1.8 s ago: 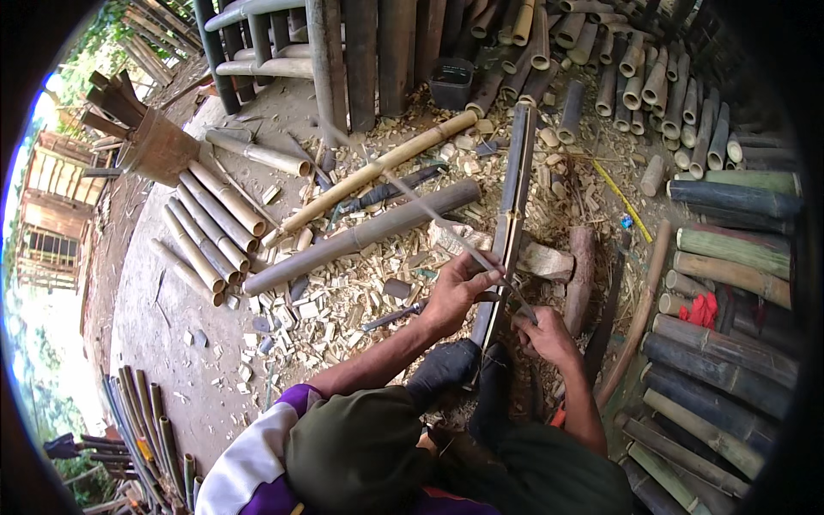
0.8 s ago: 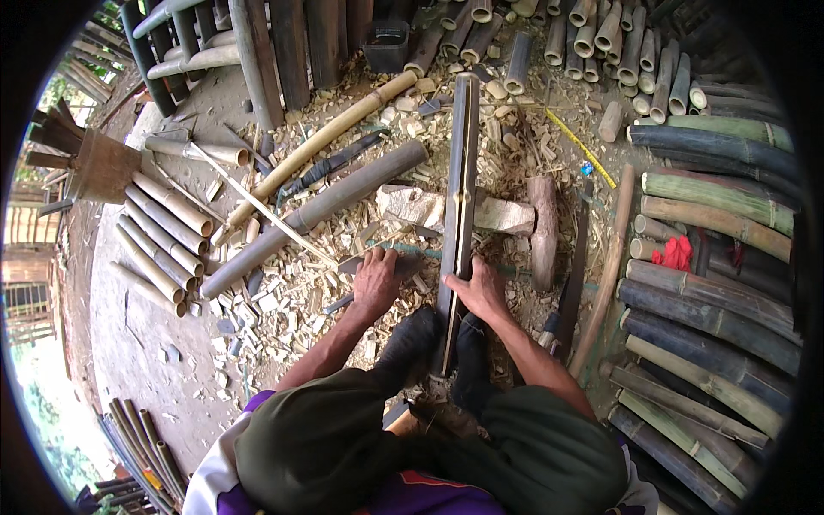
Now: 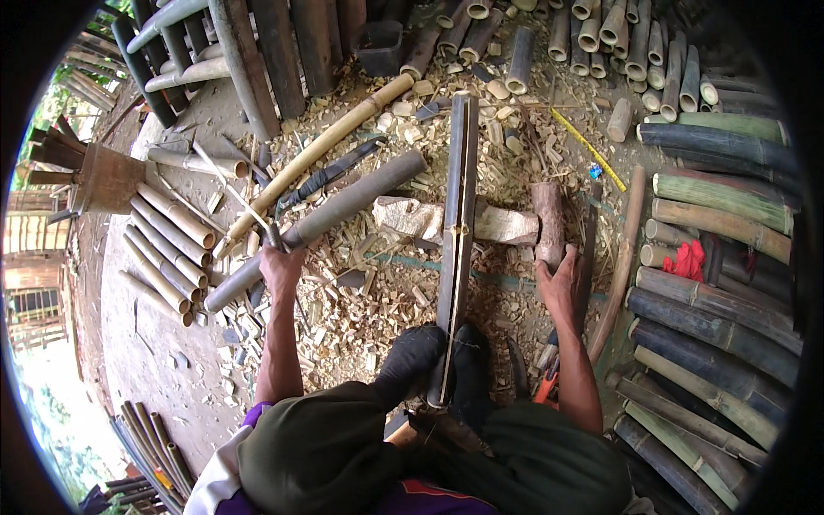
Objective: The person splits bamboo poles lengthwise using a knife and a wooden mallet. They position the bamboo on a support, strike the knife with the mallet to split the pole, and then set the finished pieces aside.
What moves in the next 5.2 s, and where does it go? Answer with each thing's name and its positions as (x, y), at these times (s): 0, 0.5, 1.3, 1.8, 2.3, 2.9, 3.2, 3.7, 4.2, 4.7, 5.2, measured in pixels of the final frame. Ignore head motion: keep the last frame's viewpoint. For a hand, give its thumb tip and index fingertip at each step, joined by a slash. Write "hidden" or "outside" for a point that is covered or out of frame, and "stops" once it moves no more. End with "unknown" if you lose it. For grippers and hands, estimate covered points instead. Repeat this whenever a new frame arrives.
thin bamboo strip: (232, 191) (166, 211) (189, 209) (189, 209) (189, 209) (189, 209) (189, 209) (189, 209) (189, 209) (189, 209) hidden
metal chisel: (276, 245) (204, 243) (511, 166) (504, 173) (486, 180) (425, 196) (398, 194) (423, 199) (433, 234) (442, 265) (555, 276)
wooden log mallet: (548, 229) (542, 229) (588, 215) (594, 213) (666, 143) (625, 131) (582, 147) (505, 79) (429, 168) (567, 198) (566, 202)
left hand: (297, 239)/(282, 249) (196, 204)/(202, 218) (540, 161)/(526, 148) (545, 169)/(517, 181) (526, 184)/(500, 194) (469, 185)/(461, 187) (418, 155)/(430, 171) (458, 169)/(460, 187) (472, 184)/(477, 178) (484, 253)/(474, 261) (486, 286)/(505, 235)
right hand: (541, 261)/(569, 244) (535, 262)/(563, 245) (593, 232)/(574, 222) (590, 240)/(595, 202) (649, 211)/(692, 115) (611, 203)/(652, 94) (571, 216)/(608, 107) (497, 219)/(504, 72) (488, 237)/(445, 134) (566, 217)/(589, 191) (548, 260)/(547, 237)

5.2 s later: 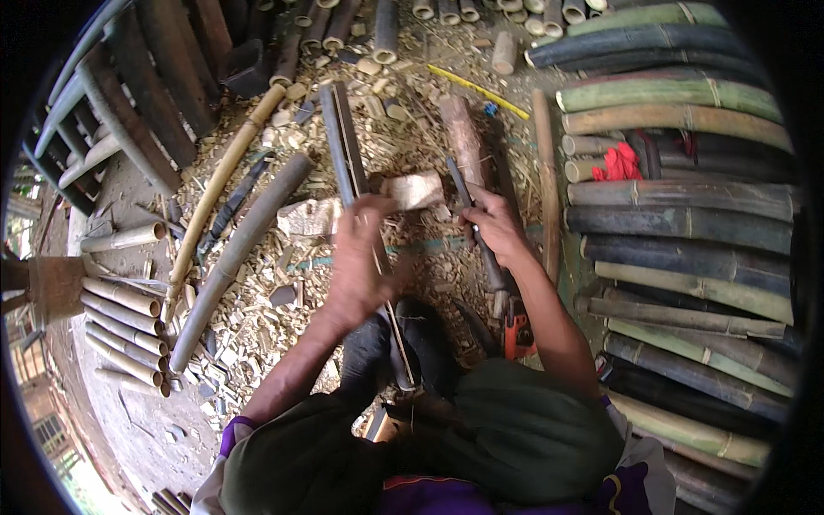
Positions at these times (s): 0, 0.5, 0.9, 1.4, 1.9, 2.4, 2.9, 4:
dark slotted bamboo pole: (360, 225) (362, 235) (364, 235) (364, 237) (369, 229) (372, 244) stops
orange-handled hand saw: (511, 221) (510, 228) (556, 248) (539, 240) stops
curved knife with wooden handle: (498, 286) (498, 286) (498, 286) (506, 268) (490, 270) (407, 288) (408, 291) (384, 198)
left hand: (401, 259)/(398, 203) (376, 270)/(353, 255) (379, 269)/(361, 260) (376, 267)/(364, 261) (381, 267)/(366, 260) (388, 268)/(372, 259) stops
right hand: (462, 212)/(454, 190) (507, 237)/(519, 226) (569, 234)/(573, 219) (504, 278)/(521, 264) (493, 273)/(485, 254) (411, 274)/(397, 268) (413, 276)/(398, 273) (383, 177)/(371, 182)

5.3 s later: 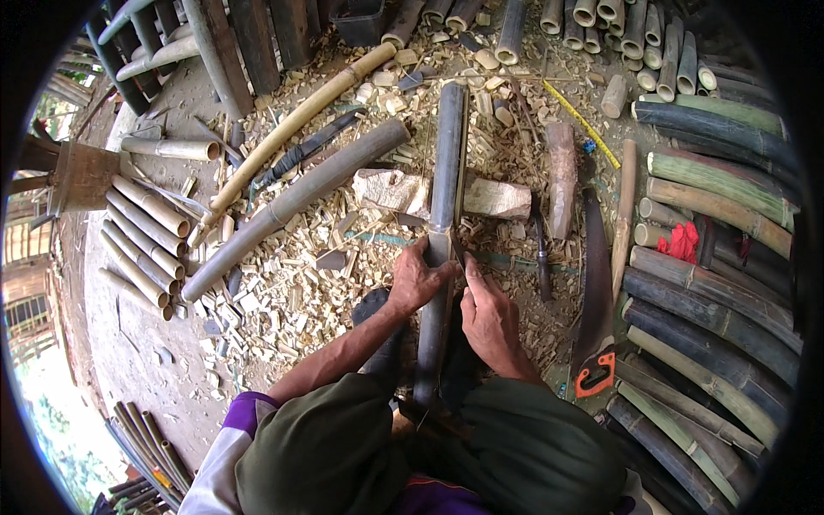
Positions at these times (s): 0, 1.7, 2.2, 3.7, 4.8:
dark slotted bamboo pole: (440, 238) (442, 235) (442, 236) (441, 239) (443, 170)
curved knife with wooden handle: (471, 283) (472, 296) (473, 226) (465, 214) (609, 304)
left hand: (456, 266)/(441, 255) (452, 254)/(438, 243) (454, 256)/(435, 250) (450, 266)/(442, 249) (442, 196)/(457, 189)
right hand: (469, 292)/(471, 256) (475, 275)/(464, 266) (474, 203)/(464, 197) (463, 184)/(465, 187) (622, 282)/(603, 278)

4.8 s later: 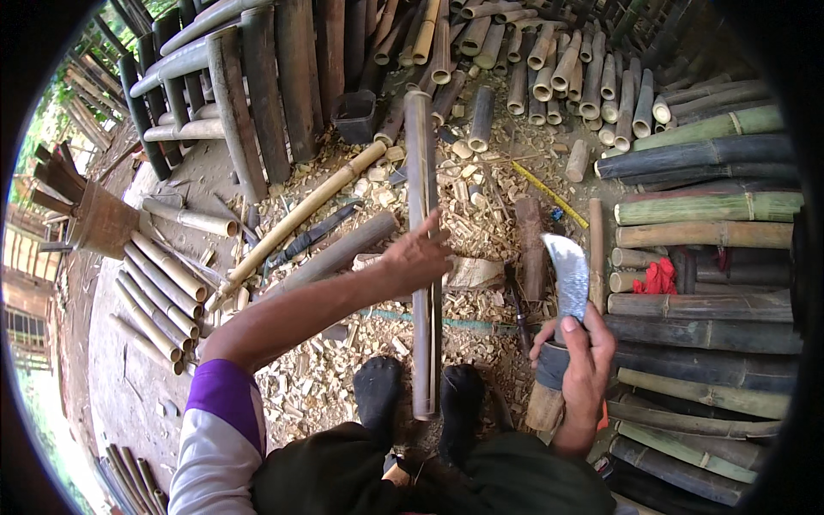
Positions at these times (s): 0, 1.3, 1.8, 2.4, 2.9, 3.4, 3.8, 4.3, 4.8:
dark slotted bamboo pole: (425, 251) (426, 285) (431, 288) (429, 286) (430, 286) (424, 281) (428, 282) (429, 278) (433, 277)
curved knife with wooden handle: (561, 335) (473, 349) (462, 379) (454, 360) (463, 362) (453, 310) (458, 255) (456, 204) (481, 199)
left hand: (425, 274)/(438, 266) (429, 326)/(414, 316) (440, 354)/(428, 345) stops
right hand: (568, 314)/(553, 315) (477, 327)/(465, 324) (460, 360)/(450, 358) (448, 337)/(442, 343) (460, 334)/(451, 338) (450, 287)/(443, 289) (453, 230)/(445, 235) (447, 178)/(443, 185) (469, 174)/(453, 177)

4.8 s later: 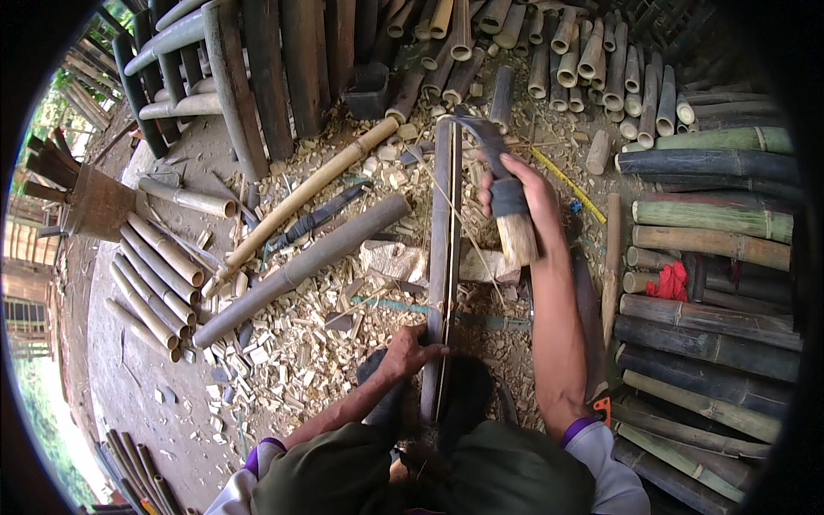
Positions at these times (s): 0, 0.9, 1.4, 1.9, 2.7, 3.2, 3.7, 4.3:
curved knife with wooden handle: (505, 189) (554, 216) (472, 362) (461, 362) (464, 352) (477, 309) (452, 329) (450, 332)
left hand: (443, 350)/(433, 339) (443, 349)/(434, 335) (449, 345)/(436, 331) (450, 345)/(425, 336) (451, 344)/(427, 335) (447, 351)/(430, 334) (449, 328)/(435, 310) (446, 324)/(424, 318)
right hand: (494, 161)/(475, 162) (546, 195)/(546, 186) (468, 369)/(471, 360) (454, 356)/(460, 347) (457, 342)/(463, 341) (471, 299)/(473, 296) (453, 346)/(462, 309) (445, 327)/(456, 299)

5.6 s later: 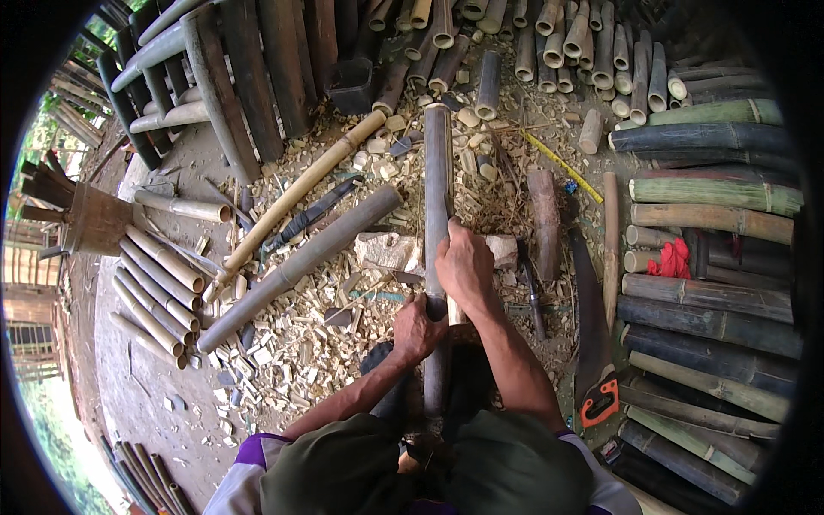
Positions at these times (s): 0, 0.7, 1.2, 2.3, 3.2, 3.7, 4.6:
dark slotted bamboo pole: (436, 257) (433, 259) (439, 269) (440, 267) (440, 272) stops
curved knife with wooden handle: (453, 251) (458, 188) (478, 303) (461, 226) (472, 324) (467, 297) (473, 264)
left hand: (452, 319)/(424, 310) (451, 321)/(430, 318) (445, 327)/(439, 309) (448, 327)/(435, 316) (452, 324)/(433, 304) (454, 323)/(425, 310) (444, 331)/(441, 314)
right hand: (446, 238)/(450, 237) (456, 165)/(453, 157) (469, 293)/(472, 296) (452, 201)/(457, 211) (470, 305)/(461, 295) (466, 277)/(459, 275) (470, 246)/(470, 246)

